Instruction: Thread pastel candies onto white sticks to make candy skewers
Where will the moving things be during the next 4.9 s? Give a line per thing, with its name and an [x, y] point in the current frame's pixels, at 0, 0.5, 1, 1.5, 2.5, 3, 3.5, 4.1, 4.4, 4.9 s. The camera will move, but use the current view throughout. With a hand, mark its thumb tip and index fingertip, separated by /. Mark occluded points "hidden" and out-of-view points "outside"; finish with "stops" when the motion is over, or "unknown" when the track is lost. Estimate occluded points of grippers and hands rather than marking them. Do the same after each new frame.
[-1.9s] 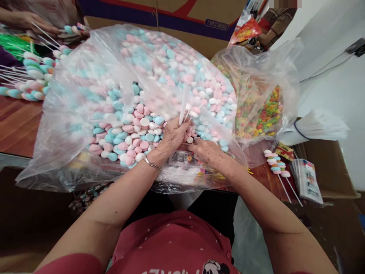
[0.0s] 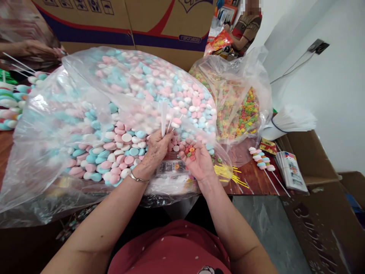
bunch of white sticks: [164, 122] [155, 122] [152, 119] [154, 121] [156, 120] [156, 121] [156, 121] [156, 122] [147, 121] [153, 120]
candy skewer: [175, 125] [172, 124] [170, 121] [171, 122] [172, 122] [172, 122] [172, 122] [173, 123] [162, 117] [166, 119]
left hand: [173, 133]/[175, 134] [174, 132]/[176, 133] [172, 130]/[173, 131] [172, 130]/[173, 131] [172, 131]/[175, 132] [172, 131]/[175, 132] [171, 131]/[173, 132] [174, 131]/[173, 131] [167, 128]/[164, 128] [172, 132]/[167, 128]
right hand: [194, 138]/[188, 141] [212, 145]/[210, 146] [239, 137]/[241, 141] [192, 154]/[188, 156] [181, 152]/[178, 152] [179, 154]/[175, 154] [210, 151]/[210, 150] [237, 147]/[238, 147] [242, 143]/[240, 145] [224, 154]/[221, 156]

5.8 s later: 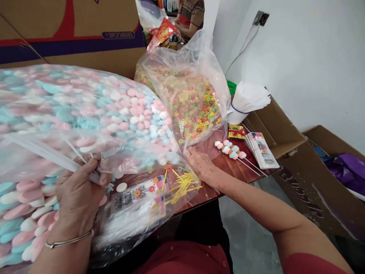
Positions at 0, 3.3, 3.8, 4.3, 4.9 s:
bunch of white sticks: [54, 157] [68, 155] [72, 155] [8, 178] [21, 182]
candy skewer: [88, 148] [100, 149] [103, 150] [69, 167] [56, 165]
handful of red ring candies: hidden hidden [213, 153] [121, 184] [81, 185]
left hand: [105, 162]/[95, 159] [111, 161]/[105, 163] [114, 163]/[108, 162] [61, 189]/[87, 182] [43, 187]/[69, 178]
right hand: [191, 158]/[185, 157] [183, 150]/[181, 151] [209, 145]/[207, 149] [116, 184]/[122, 186] [69, 161]/[81, 187]

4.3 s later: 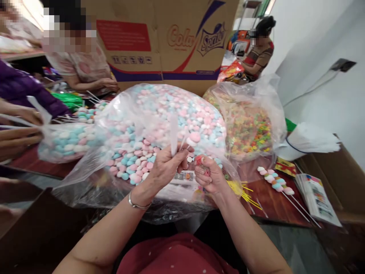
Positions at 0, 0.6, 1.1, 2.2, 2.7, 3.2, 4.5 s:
bunch of white sticks: [174, 137] [163, 141] [98, 143] outside outside outside [165, 164]
candy skewer: [192, 142] [177, 139] [125, 136] [27, 199] [39, 195] [42, 197] [182, 165]
handful of red ring candies: [201, 162] [179, 154] [163, 139] outside hidden hidden hidden
left hand: [190, 150]/[191, 153] [171, 147]/[175, 148] [121, 146]/[132, 151] [19, 208]/[43, 206] [28, 204]/[54, 202] [31, 204]/[58, 203] [184, 173]/[183, 177]
right hand: [201, 160]/[198, 164] [181, 139]/[177, 155] [156, 129]/[156, 134] outside outside outside [219, 190]/[213, 185]

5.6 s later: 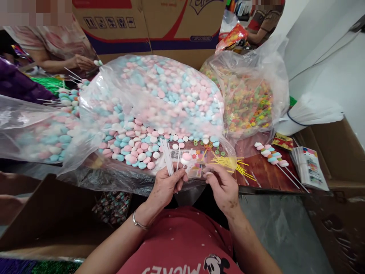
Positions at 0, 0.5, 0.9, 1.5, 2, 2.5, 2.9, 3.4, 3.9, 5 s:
bunch of white sticks: [168, 158] [153, 156] [148, 157] [155, 153] [176, 156] [175, 158] [170, 160] [151, 158] [142, 159] [145, 160]
candy skewer: [185, 161] [171, 158] [168, 158] [173, 156] [183, 158] [183, 161] [179, 161] [166, 161] [159, 161] [158, 159]
orange ring candy: hidden hidden hidden hidden [194, 149] [190, 153] [182, 157] [169, 156] [162, 156] [161, 154]
left hand: [185, 169]/[184, 171] [171, 165]/[171, 166] [167, 165]/[167, 167] [171, 161]/[173, 167] [179, 167]/[178, 177] [179, 168]/[178, 177] [177, 168]/[175, 180] [166, 163]/[167, 169] [159, 165]/[160, 172] [155, 163]/[158, 175]
right hand: [207, 175]/[202, 169] [201, 153]/[197, 155] [196, 155]/[193, 156] [195, 155]/[193, 158] [196, 147]/[197, 147] [192, 153]/[190, 150] [187, 164]/[178, 156] [184, 143]/[182, 145] [182, 140]/[178, 139] [176, 144]/[172, 147]

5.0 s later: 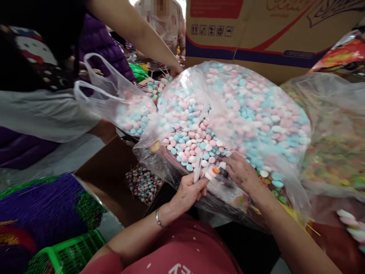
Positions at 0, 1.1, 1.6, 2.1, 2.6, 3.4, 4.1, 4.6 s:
bunch of white sticks: [197, 169] [190, 168] [197, 173] [205, 174] [204, 179] [204, 172] [204, 173] [198, 172]
candy skewer: [210, 174] [204, 174] [208, 175] [212, 177] [215, 180] [217, 180] [220, 183] [214, 181]
orange ring candy: [215, 170] [209, 170] [213, 173] [217, 175] [218, 177] [220, 179] [221, 181] [217, 179]
pink and white candy pair: hidden hidden [227, 165] [226, 168] [224, 172] [222, 175] [224, 175] [220, 173]
left hand: [208, 178]/[204, 190] [203, 179]/[200, 189] [204, 180]/[200, 192] [208, 183]/[203, 195] [209, 186]/[206, 196] [219, 184]/[213, 192] [223, 193]/[217, 195] [214, 188]/[208, 191]
right hand: [226, 164]/[219, 163] [220, 167]/[215, 165] [226, 164]/[226, 161] [227, 168]/[226, 165] [227, 178]/[221, 168] [224, 183]/[215, 170] [260, 189]/[255, 186] [241, 177]/[236, 177]

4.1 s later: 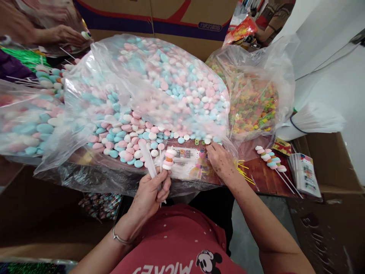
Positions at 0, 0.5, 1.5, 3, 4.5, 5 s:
bunch of white sticks: [148, 160] [143, 161] [159, 164] [143, 167] [151, 163] [150, 160]
candy skewer: [168, 163] [162, 163] [169, 164] [161, 168] [169, 164] [164, 159]
orange ring candy: [169, 160] [165, 160] [172, 162] [162, 165] [170, 162] [165, 159]
pink and white candy pair: [170, 153] [168, 153] [176, 158] [164, 159] [173, 156] [169, 153]
orange ring candy: hidden hidden [181, 152] [166, 154] [175, 151] [172, 149]
left hand: [170, 171]/[170, 174] [163, 169]/[160, 175] [166, 171]/[163, 185] [162, 174]/[163, 180] [164, 166]/[167, 177] [159, 168]/[158, 182]
right hand: [209, 152]/[206, 152] [191, 149]/[188, 150] [182, 150]/[183, 150] [187, 137]/[184, 136] [183, 140]/[178, 140] [180, 138]/[180, 135]

